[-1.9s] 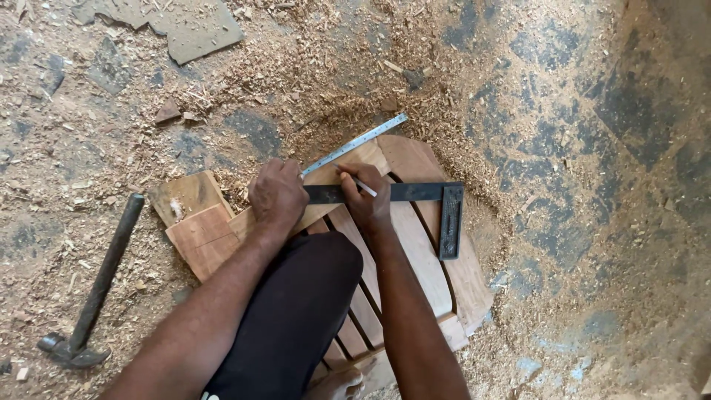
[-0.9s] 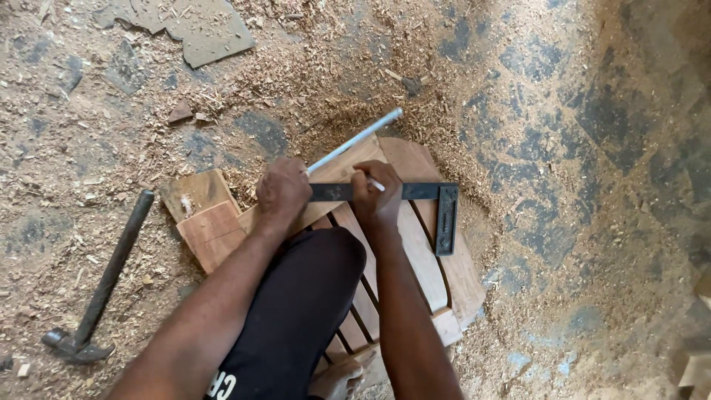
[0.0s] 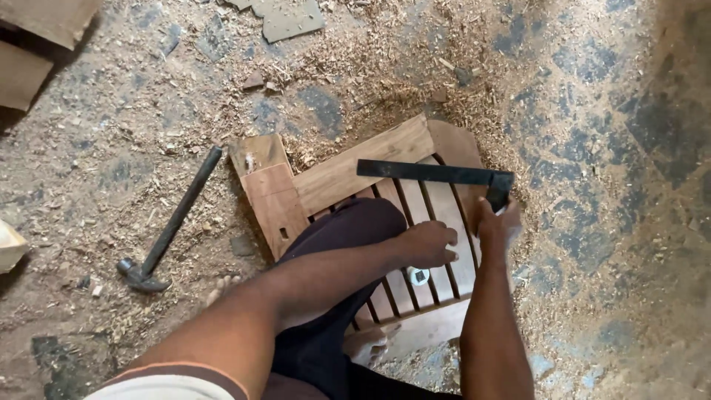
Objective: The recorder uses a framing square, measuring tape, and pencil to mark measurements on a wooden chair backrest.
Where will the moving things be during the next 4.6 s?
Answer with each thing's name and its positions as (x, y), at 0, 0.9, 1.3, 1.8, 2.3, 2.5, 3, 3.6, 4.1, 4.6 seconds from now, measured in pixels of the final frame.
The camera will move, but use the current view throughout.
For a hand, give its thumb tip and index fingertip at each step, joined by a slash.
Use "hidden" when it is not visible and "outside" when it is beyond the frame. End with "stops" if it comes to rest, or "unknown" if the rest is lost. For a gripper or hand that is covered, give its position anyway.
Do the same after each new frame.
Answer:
black try square: (458, 174) (409, 180) (407, 179) (410, 182) (393, 149) (311, 146) (279, 215) (285, 212) stops
pale purple pencil: (496, 202) (467, 196) (466, 196) (471, 198) (456, 195) (338, 225) (353, 214) (362, 178) (362, 171) (364, 171)
left hand: (455, 261)/(453, 244) (337, 231)/(328, 219) (341, 228)/(332, 214) (340, 229)/(332, 214) (357, 226)/(344, 185) (308, 185)/(319, 177) (256, 244)/(256, 243) (270, 242)/(250, 242) stops
right hand: (477, 203)/(501, 202) (438, 196)/(459, 170) (437, 194)/(454, 170) (441, 196)/(459, 171) (416, 184)/(438, 185) (322, 225)/(326, 208) (332, 210)/(336, 197) (353, 183)/(359, 161) (356, 179)/(357, 164) (357, 179)/(358, 165)

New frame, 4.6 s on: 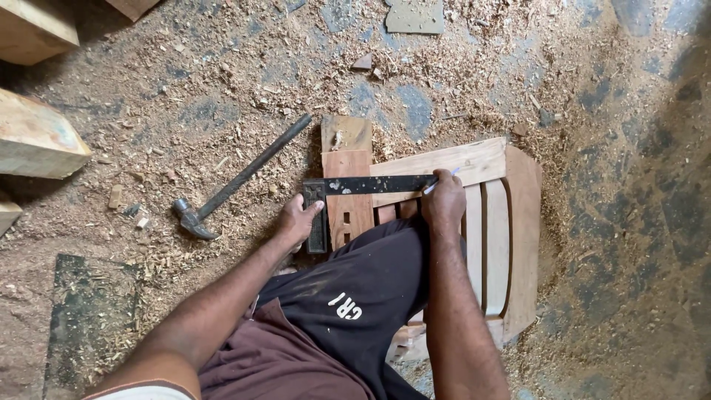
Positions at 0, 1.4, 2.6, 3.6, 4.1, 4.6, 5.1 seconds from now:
black try square: (353, 186) (351, 186) (371, 186) (377, 195) stops
pale purple pencil: (441, 181) (428, 171) (461, 193) (454, 192) (460, 183) (454, 195) (492, 174)
left hand: (320, 204)/(297, 194) (321, 205)/(299, 196) (339, 209)/(335, 210) (351, 214)/(346, 193) (349, 213)/(344, 191) (348, 214)/(344, 193) (343, 218)/(339, 191)
right hand: (431, 185)/(438, 173) (417, 174)/(420, 161) (455, 185)/(468, 174) (443, 186)/(459, 175) (442, 183)/(460, 171) (449, 187)/(461, 177) (477, 166)/(474, 162)

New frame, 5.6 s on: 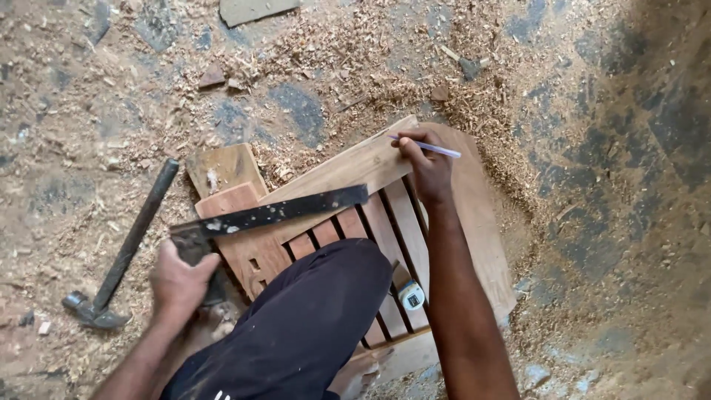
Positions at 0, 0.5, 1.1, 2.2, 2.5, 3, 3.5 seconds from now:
black try square: (242, 220) (377, 137) (378, 135) (322, 158) (307, 181) (306, 185) (303, 185)
pale purple pencil: (428, 147) (476, 158) (424, 142) (450, 138) (412, 126) (402, 138) (401, 140)
left hand: (217, 257)/(191, 248) (347, 117)/(354, 100) (355, 125)/(356, 111) (283, 186)/(276, 179) (276, 224)/(260, 234) (285, 218)/(263, 198) (282, 215)/(260, 198)
right hand: (403, 143)/(400, 138) (455, 146)/(456, 143) (414, 133)/(416, 128) (418, 143)/(438, 131) (381, 138)/(406, 112) (374, 149)/(393, 125) (373, 150)/(392, 125)

